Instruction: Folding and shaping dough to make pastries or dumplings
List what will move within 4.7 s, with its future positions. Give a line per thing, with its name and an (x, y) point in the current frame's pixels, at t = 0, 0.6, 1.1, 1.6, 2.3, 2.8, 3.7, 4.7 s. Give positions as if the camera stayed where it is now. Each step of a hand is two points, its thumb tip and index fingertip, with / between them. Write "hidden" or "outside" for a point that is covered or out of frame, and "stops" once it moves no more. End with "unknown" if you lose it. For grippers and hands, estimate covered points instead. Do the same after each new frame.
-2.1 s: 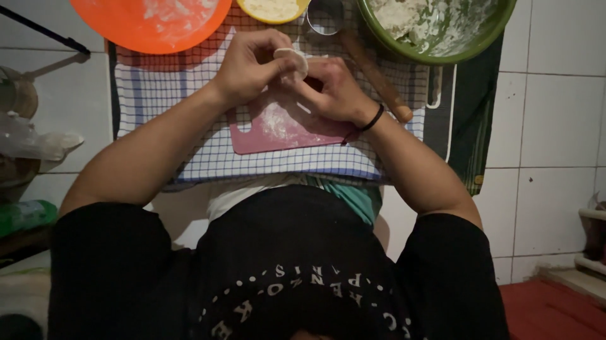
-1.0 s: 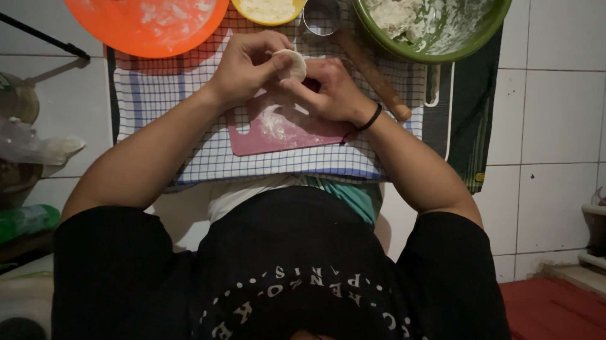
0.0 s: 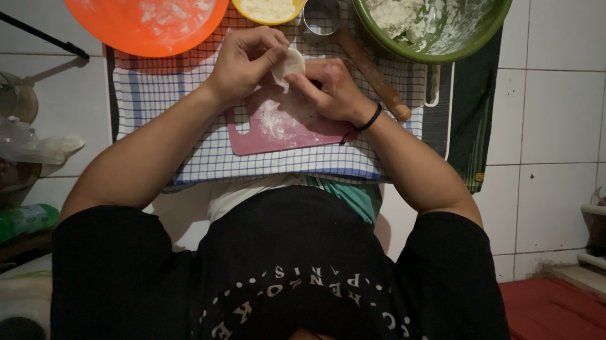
left hand: (285, 54)/(284, 59) (287, 51)/(292, 51) (295, 61)/(298, 60) (292, 59)/(294, 59) (284, 43)/(293, 34) (281, 53)/(283, 45) (287, 59)/(295, 44) (290, 56)/(294, 53)
right hand: (292, 79)/(300, 89) (297, 71)/(302, 78) (293, 78)/(289, 82) (289, 81)/(287, 79) (300, 65)/(300, 77) (291, 75)/(290, 75) stops

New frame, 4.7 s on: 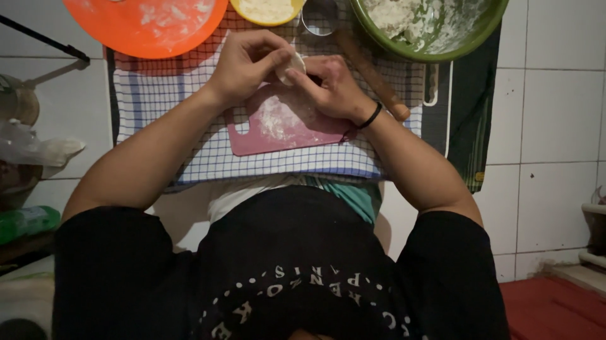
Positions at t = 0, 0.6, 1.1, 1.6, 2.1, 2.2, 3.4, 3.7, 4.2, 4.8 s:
left hand: (289, 57)/(293, 55) (286, 57)/(293, 50) (285, 60)/(282, 63) (282, 51)/(286, 58) (283, 50)/(287, 59) (284, 53)/(288, 60) (283, 51)/(286, 50) (285, 57)/(291, 45) (287, 60)/(289, 53) (285, 64)/(290, 60)
right hand: (293, 77)/(289, 80) (292, 78)/(294, 85) (288, 85)/(294, 88) (299, 68)/(298, 81) (297, 69)/(298, 82) (296, 69)/(295, 77) (297, 68)/(299, 74) (299, 66)/(298, 75) (299, 68)/(302, 76) (294, 74)/(297, 80)

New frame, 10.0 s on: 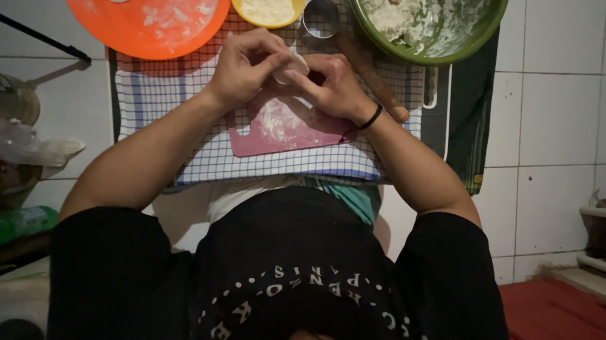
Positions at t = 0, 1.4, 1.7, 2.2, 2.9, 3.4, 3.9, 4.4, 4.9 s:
left hand: (288, 61)/(285, 61) (289, 58)/(289, 60) (291, 64)/(291, 62) (294, 70)/(290, 71) (288, 57)/(291, 54) (290, 59)/(290, 59) (287, 54)/(288, 56) (291, 56)/(293, 60) (289, 58)/(294, 50)

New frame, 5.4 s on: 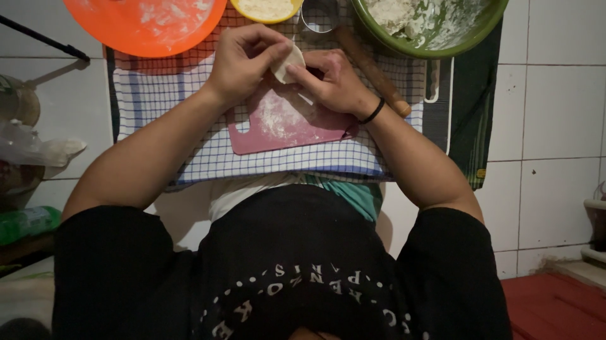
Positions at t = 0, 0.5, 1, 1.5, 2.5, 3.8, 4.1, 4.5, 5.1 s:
left hand: (286, 52)/(288, 47) (285, 52)/(292, 43) (283, 49)/(286, 43) (285, 51)/(285, 46) (285, 55)/(285, 56) (287, 52)/(287, 56) (291, 58)/(289, 60) (290, 56)/(290, 60) (288, 52)/(296, 45)

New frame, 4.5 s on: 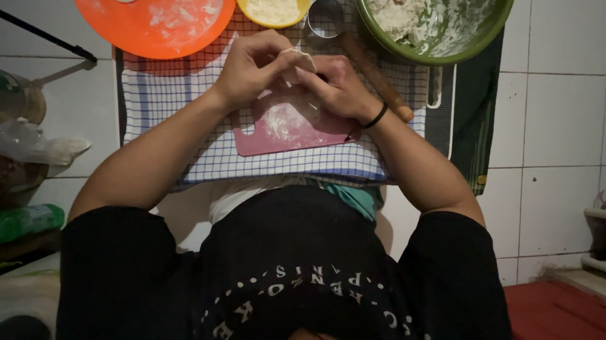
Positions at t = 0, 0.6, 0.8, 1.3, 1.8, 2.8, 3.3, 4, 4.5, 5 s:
round white dough wrapper: (298, 63) (297, 64) (296, 67) (298, 67) (297, 71) (291, 70) (293, 57) (290, 70) (291, 72) (290, 76)
left hand: (295, 60)/(294, 64) (292, 56)/(301, 49) (292, 58)/(292, 60) (294, 62)/(292, 62) (297, 67)/(292, 72) (296, 73)/(294, 69) (290, 63)/(288, 67) (296, 71)/(295, 66) (290, 61)/(291, 64) (290, 64)/(292, 63)

